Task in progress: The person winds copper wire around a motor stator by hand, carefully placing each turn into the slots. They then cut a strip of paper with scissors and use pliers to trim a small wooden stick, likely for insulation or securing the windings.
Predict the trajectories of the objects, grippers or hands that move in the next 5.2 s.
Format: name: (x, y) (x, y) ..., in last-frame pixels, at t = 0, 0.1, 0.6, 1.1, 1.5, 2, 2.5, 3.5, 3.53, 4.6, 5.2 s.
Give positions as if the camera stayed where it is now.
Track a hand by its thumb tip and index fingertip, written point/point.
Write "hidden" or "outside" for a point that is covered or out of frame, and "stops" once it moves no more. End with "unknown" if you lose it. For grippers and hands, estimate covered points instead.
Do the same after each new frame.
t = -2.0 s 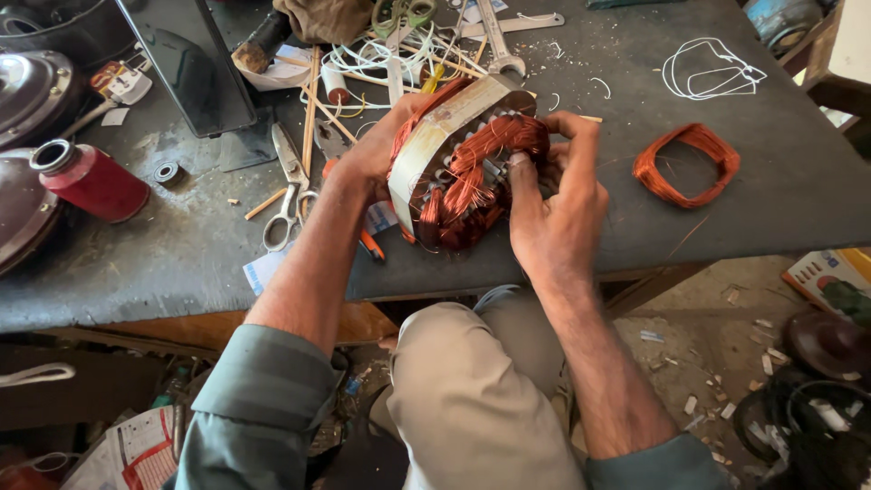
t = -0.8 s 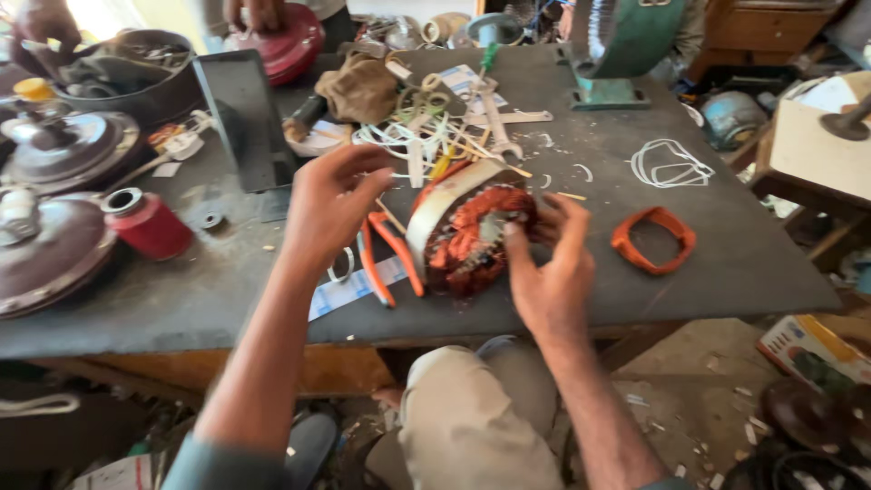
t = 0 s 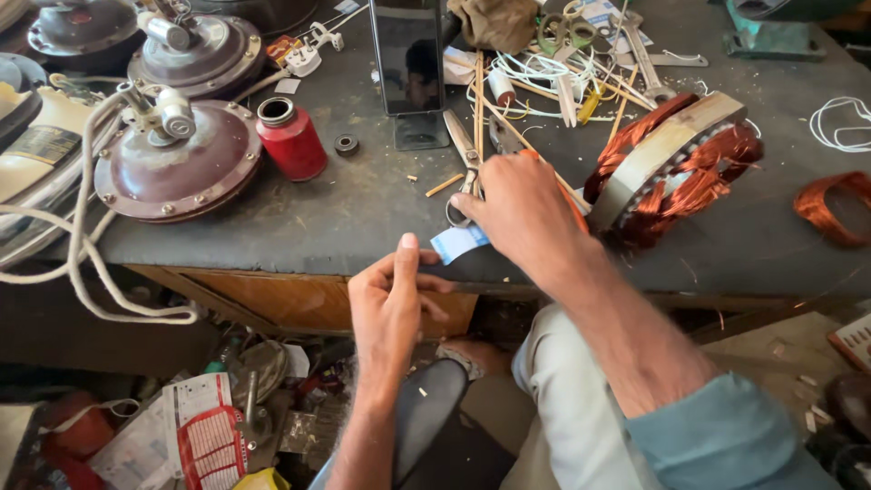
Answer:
large metal scissors: (468, 166) (465, 168) (478, 278) (474, 364) (478, 334) (473, 325) (473, 320) (470, 307) (470, 306) (506, 329) (485, 344)
long white and blue paper strip: (476, 237) (476, 237) (499, 228) (503, 227) (502, 227) (501, 227) (498, 227) (502, 228) (503, 227) (517, 227) (509, 230)
left hand: (409, 242)/(437, 261) (404, 240)/(436, 256) (431, 254)/(423, 231) (439, 254)/(430, 228) (436, 257)/(426, 231) (429, 260)/(421, 233) (429, 259)/(422, 231) (432, 259)/(425, 232) (432, 260)/(424, 233) (455, 269)/(457, 240) (449, 268)/(447, 240)
right hand: (453, 200)/(488, 197) (456, 207)/(490, 194) (497, 330)/(470, 320) (464, 405)/(472, 425) (471, 372)/(483, 389) (466, 365)/(477, 379) (465, 363)/(469, 374) (457, 347)/(466, 361) (457, 348)/(466, 363) (492, 379)/(490, 385) (473, 392)/(484, 406)

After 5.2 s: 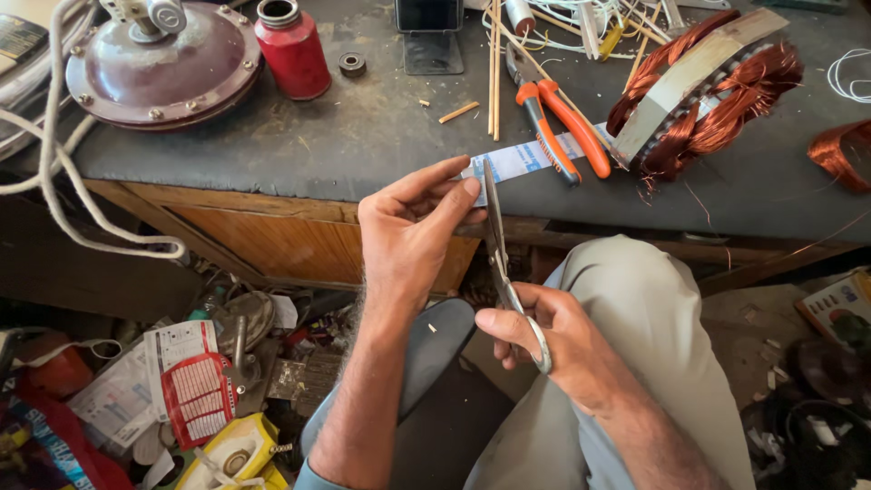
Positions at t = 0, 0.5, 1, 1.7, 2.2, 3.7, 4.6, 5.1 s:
large metal scissors: (501, 269) (501, 269) (503, 272) (504, 272) (515, 260) (537, 262) (526, 108) (508, 113)
small white and blue paper piece: (474, 188) (474, 189) (476, 192) (476, 192) (479, 193) (452, 160) (436, 219) (494, 237)
left hand: (470, 187)/(466, 160) (469, 187)/(466, 160) (474, 189)/(470, 162) (472, 188)/(471, 164) (474, 187)/(472, 163) (451, 173)/(444, 148) (435, 232)/(417, 201) (473, 249)/(462, 217)
right hand: (488, 316)/(496, 334) (489, 316)/(494, 333) (489, 320)/(500, 337) (489, 322)/(501, 340) (499, 305)/(501, 323) (531, 302)/(519, 321) (504, 153)/(490, 166) (520, 263)/(523, 224)

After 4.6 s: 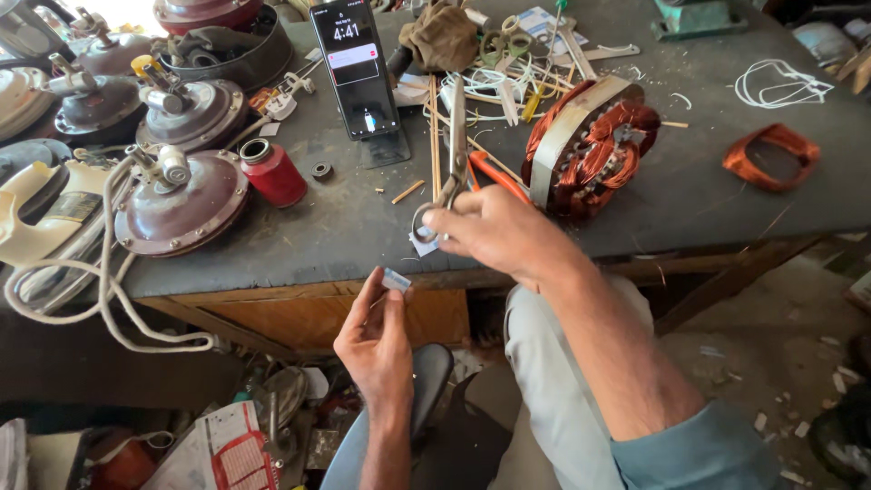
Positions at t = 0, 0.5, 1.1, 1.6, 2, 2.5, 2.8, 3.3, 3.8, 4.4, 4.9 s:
motor stator with copper windings: (591, 146) (591, 146) (591, 146) (591, 146) (591, 146) (591, 146) (591, 146) (591, 146) (591, 146) (591, 146) (619, 119)
large metal scissors: (452, 177) (434, 176) stops
small white and blue paper piece: (396, 282) (435, 292) (612, 369) (758, 475) outside outside (786, 484) (777, 476) (733, 436) (656, 221) (649, 139)
left hand: (395, 294)/(379, 269) (424, 304)/(413, 277) (614, 404)/(590, 338) outside/(754, 452) outside outside outside outside (753, 471)/(758, 453) (608, 229)/(576, 196) (657, 71)/(647, 68)
right hand: (431, 221)/(430, 230) (451, 312)/(450, 278) (640, 394)/(640, 351) (769, 479)/(773, 437) outside/(795, 465) outside/(753, 482) outside/(752, 464) outside/(738, 458) (743, 456)/(719, 428) (673, 239)/(680, 225) (656, 145)/(667, 136)

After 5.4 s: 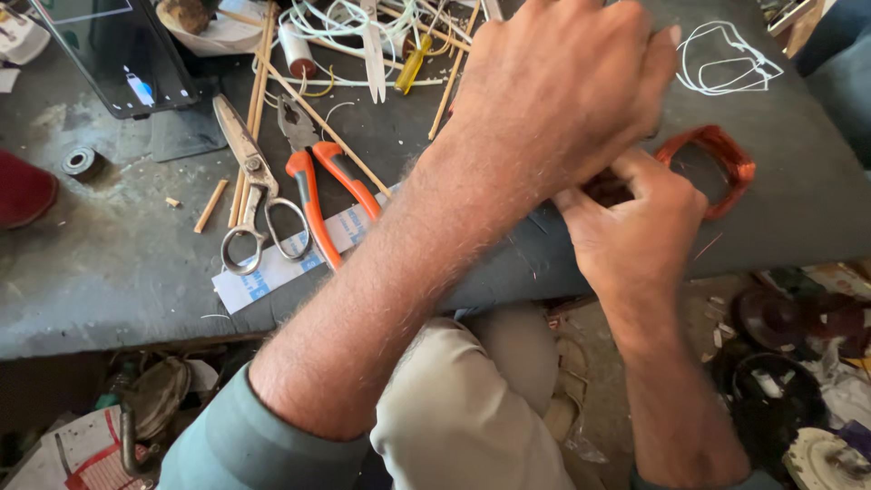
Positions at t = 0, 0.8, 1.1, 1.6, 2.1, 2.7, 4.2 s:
left hand: (664, 40)/(608, 58) (650, 53)/(635, 58) (668, 59)/(629, 65) (692, 66)/(644, 71) (658, 37)/(624, 52) (662, 22)/(626, 34) (639, 18)/(611, 33)
right hand: (550, 176)/(582, 160) (539, 173)/(576, 165) (540, 174)/(572, 164) (547, 183)/(578, 175) (570, 176)/(576, 175) (551, 169)/(576, 162) (565, 171)/(580, 168)

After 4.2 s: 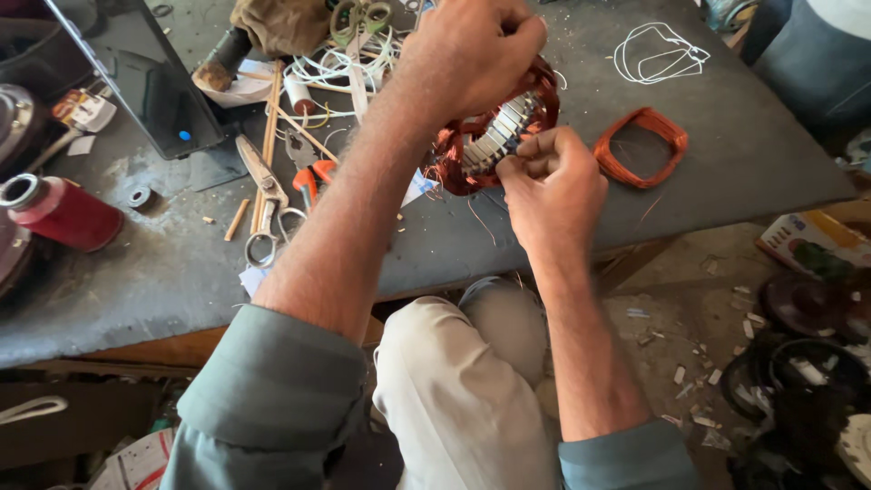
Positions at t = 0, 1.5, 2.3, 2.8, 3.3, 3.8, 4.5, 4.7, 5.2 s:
motor stator with copper windings: (493, 125) (501, 126) (454, 129) (460, 127) (462, 123) (465, 124) (467, 118) (459, 115) (461, 123)
left hand: (531, 32)/(521, 46) (549, 41)/(537, 56) (430, 129)/(438, 121) (416, 149)/(434, 128) (421, 146)/(444, 127) (413, 149)/(435, 126) (406, 143)/(435, 108) (406, 148)/(448, 113) (426, 146)/(464, 106)
right hand: (508, 157)/(520, 154) (512, 151)/(511, 159) (491, 154)/(492, 141) (492, 153)/(493, 147) (491, 172)/(493, 156) (488, 182)/(483, 163) (501, 192)/(503, 181) (467, 184)/(475, 166) (488, 179)/(487, 160)

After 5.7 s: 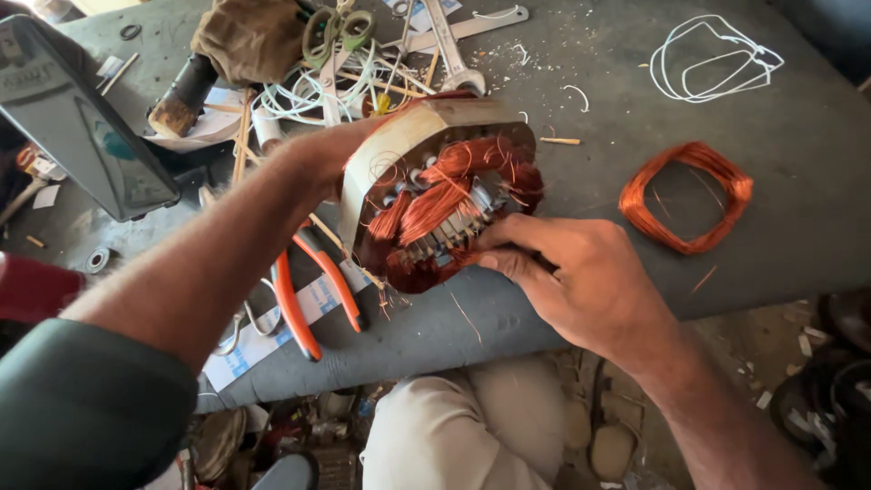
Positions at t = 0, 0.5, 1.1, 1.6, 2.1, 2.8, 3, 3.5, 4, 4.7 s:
motor stator with copper windings: (442, 191) (449, 186) (440, 192) (389, 211) (392, 232) stops
orange-handled pliers: (302, 272) (302, 272) (302, 272) (302, 272) (302, 272) (302, 272) (287, 262) (311, 256) (275, 358) (289, 359)
short wooden stick: hidden hidden (204, 292) (204, 292) (204, 292) (206, 275) (173, 267) (120, 278) (134, 320) (122, 358)
left hand: (425, 138)/(447, 135) (424, 128)/(443, 111) (423, 251)/(357, 123) (375, 304)/(278, 216) (278, 334)/(239, 309) (169, 311)/(160, 315) (117, 318)/(129, 313) (23, 344)/(54, 302) (27, 379)/(69, 343) (10, 438)/(61, 384)
right hand: (485, 265)/(490, 248) (487, 267)/(482, 240) (506, 258)/(505, 237) (516, 245)/(522, 226) (571, 226)/(573, 230) (280, 399)/(291, 372) (248, 357)/(250, 330) (280, 323)/(304, 317) (188, 485)/(207, 402) outside/(218, 425)

